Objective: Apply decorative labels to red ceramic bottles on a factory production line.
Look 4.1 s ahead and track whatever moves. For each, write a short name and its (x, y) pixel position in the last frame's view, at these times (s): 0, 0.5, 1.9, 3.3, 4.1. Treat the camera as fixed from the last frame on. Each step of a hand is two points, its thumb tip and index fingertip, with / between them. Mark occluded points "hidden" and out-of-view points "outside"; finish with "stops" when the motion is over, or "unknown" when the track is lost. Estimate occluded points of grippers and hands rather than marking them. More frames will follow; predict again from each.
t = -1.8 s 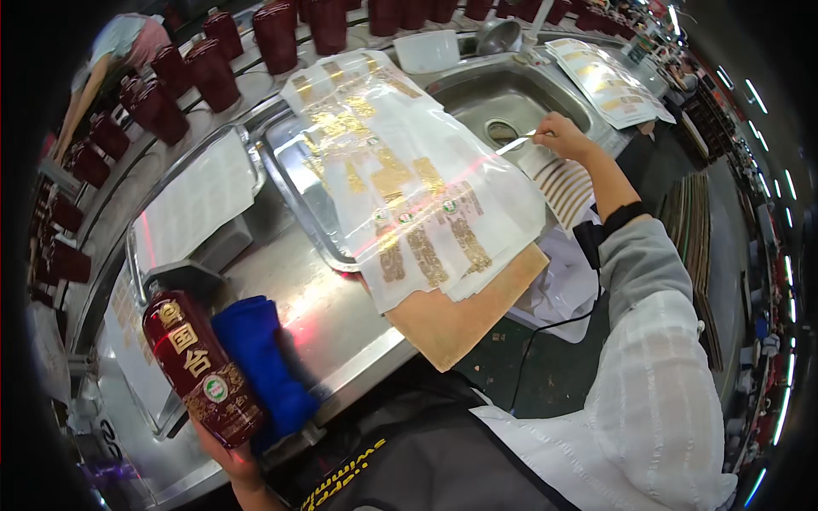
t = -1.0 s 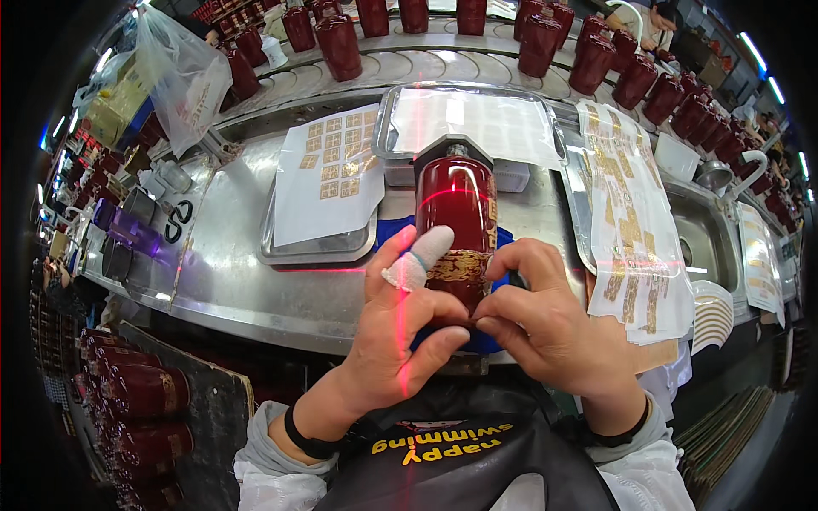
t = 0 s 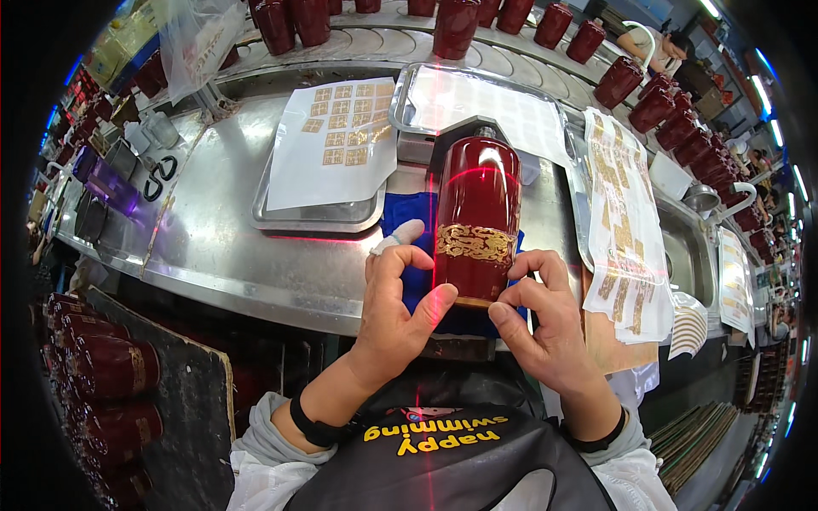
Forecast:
thin gold decal strip: (473, 301) (474, 302) (489, 305) (500, 303) (497, 303)
left hand: (448, 290)/(425, 263) (450, 288)/(426, 258) (433, 331)/(451, 334) (440, 329)/(458, 331) (442, 326)/(459, 330)
right hand: (494, 315)/(502, 307) (495, 312)/(506, 307) (524, 316)/(531, 319) (535, 314)/(543, 318) (530, 312)/(538, 314)

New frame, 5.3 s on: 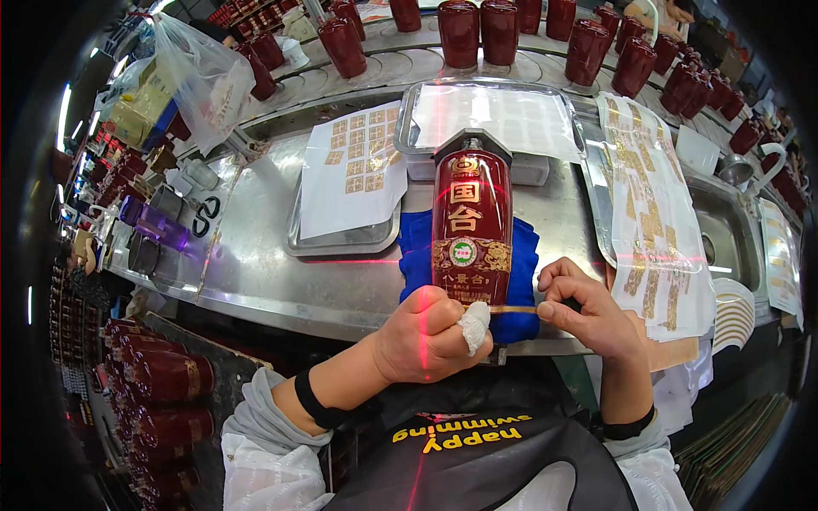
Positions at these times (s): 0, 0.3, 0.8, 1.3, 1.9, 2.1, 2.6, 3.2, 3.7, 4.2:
left hand: (475, 334)/(481, 336) (477, 334)/(487, 340) (445, 339)/(449, 345) (464, 326)/(486, 318) (450, 334)/(468, 341) (465, 336)/(488, 340) (452, 324)/(452, 308) (458, 340)/(474, 345) (450, 344)/(463, 342) (449, 339)/(462, 337)
right hand: (539, 313)/(552, 316) (540, 314)/(554, 317) (544, 308)/(555, 314) (540, 317)/(551, 317) (551, 326)/(561, 323) (548, 321)/(557, 321) (547, 330)/(555, 325) (545, 325)/(554, 321) (541, 325)/(551, 320) (536, 322)/(553, 321)

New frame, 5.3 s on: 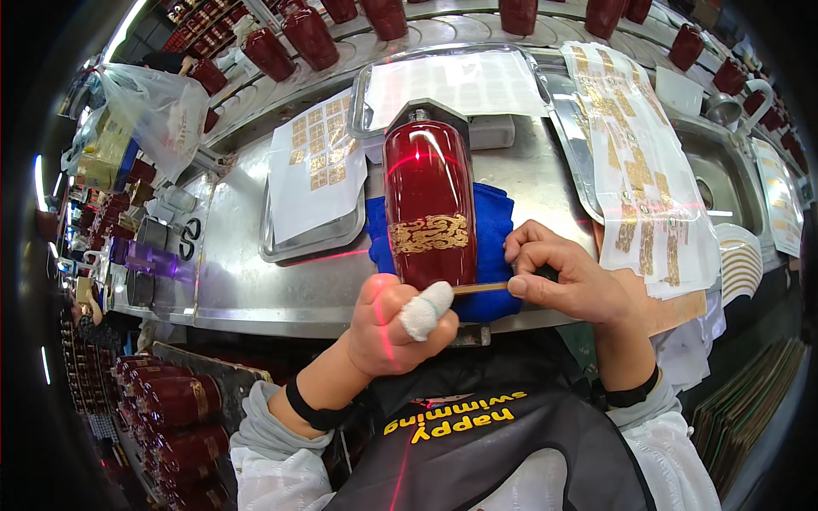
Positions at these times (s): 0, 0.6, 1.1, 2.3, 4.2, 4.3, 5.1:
thin gold decal strip: (477, 287) (473, 288) (466, 288) (467, 288) (438, 287) (433, 288) (445, 291)
dark green squeegee: hidden hidden hidden hidden (491, 280) (475, 283) (511, 310)
left hand: (433, 322)/(443, 319) (431, 323)/(441, 322) (430, 325)/(441, 322) (434, 319)/(444, 320) (424, 298)/(416, 241) (423, 295)/(413, 237) (432, 294)/(390, 226)
right hand: (512, 296)/(524, 287) (507, 293)/(518, 284) (502, 293)/(513, 283) (491, 292)/(503, 286) (500, 270)/(499, 223) (485, 279)/(481, 232) (515, 298)/(505, 263)

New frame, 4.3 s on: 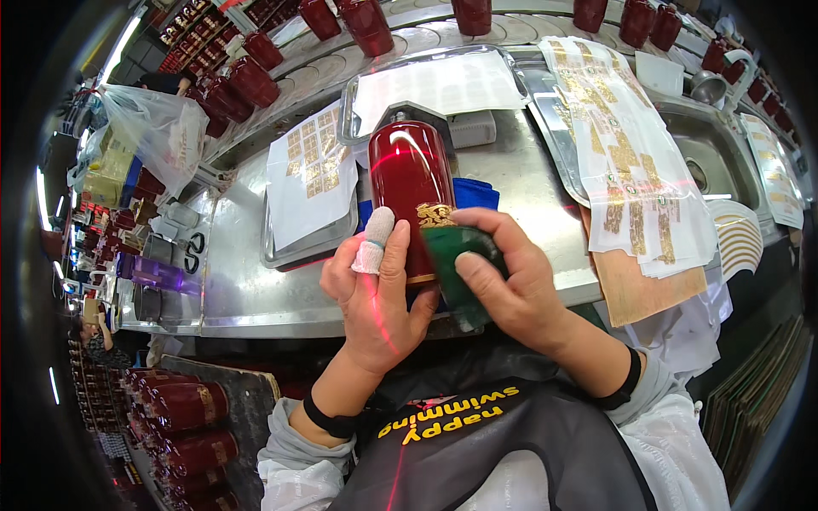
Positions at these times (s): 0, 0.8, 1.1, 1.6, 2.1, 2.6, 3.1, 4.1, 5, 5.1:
dark green squeegee: (460, 268) (499, 294) (495, 288) (493, 290) (484, 302) (494, 295) (501, 295) (483, 294) (487, 303) (488, 300)
left hand: (415, 288)/(400, 230) (420, 282)/(378, 221) (434, 276)/(381, 222) (428, 276)/(377, 218) (415, 287)/(389, 233) (423, 293)/(449, 254) (428, 295)/(485, 253) (415, 292)/(405, 245) (425, 290)/(403, 244) (428, 290)/(406, 244)
right hand: (469, 264)/(462, 219) (501, 281)/(489, 248) (498, 277)/(486, 245) (495, 278)/(485, 245) (490, 299)/(473, 265) (497, 283)/(484, 253) (499, 284)/(485, 252) (487, 286)/(472, 252) (491, 295)/(475, 263) (494, 291)/(477, 260)

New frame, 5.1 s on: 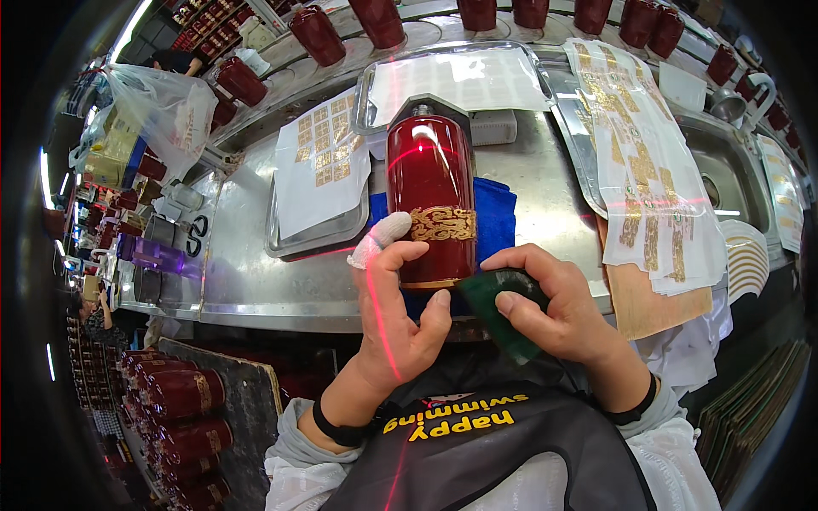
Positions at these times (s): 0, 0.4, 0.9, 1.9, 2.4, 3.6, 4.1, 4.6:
dark green squeegee: (501, 309) (504, 307) (500, 309) (494, 308) (501, 304) (494, 283) stops
left hand: (439, 294)/(421, 246) (434, 289)/(435, 261) (432, 290)/(438, 268) (435, 280)/(414, 245) (426, 316)/(438, 319) (449, 282)/(400, 219) (453, 289)/(391, 210) (456, 286)/(393, 210)
right hand: (508, 301)/(493, 267) (509, 298)/(494, 265) (510, 305)/(494, 269) (498, 298)/(482, 263) (506, 292)/(492, 260) (485, 274)/(493, 247) stops

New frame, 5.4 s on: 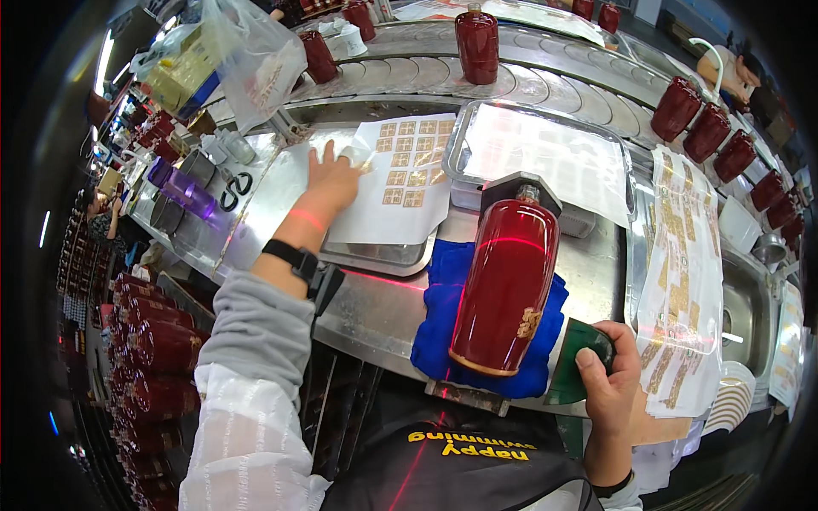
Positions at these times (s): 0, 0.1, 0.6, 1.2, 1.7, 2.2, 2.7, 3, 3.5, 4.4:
dark green squeegee: (579, 360) (582, 354) (593, 350) (605, 346) (605, 326) (597, 329) (584, 312) (576, 303) (563, 289) (559, 291)
square gold decal: (363, 166) (360, 168) (348, 166) (348, 167) (421, 132) (571, 334) (539, 296) (526, 274) (525, 268) (515, 260)
left hand: (351, 178)/(364, 170) (345, 178)/(349, 171) (335, 158)/(331, 159) (346, 165)/(339, 162) (397, 139)/(410, 135) (494, 342)/(517, 309) (481, 358)/(468, 277) (499, 270)/(476, 203) (513, 260)/(497, 193) (500, 260)/(491, 201)
right hand: (579, 352)/(589, 330) (582, 346)/(593, 325) (599, 344)/(609, 320) (611, 343)/(607, 305) (599, 309)/(599, 275) (575, 308)/(575, 301) (561, 269)/(564, 258) (534, 249)/(538, 237) (532, 306)/(535, 260) (513, 317)/(518, 266)

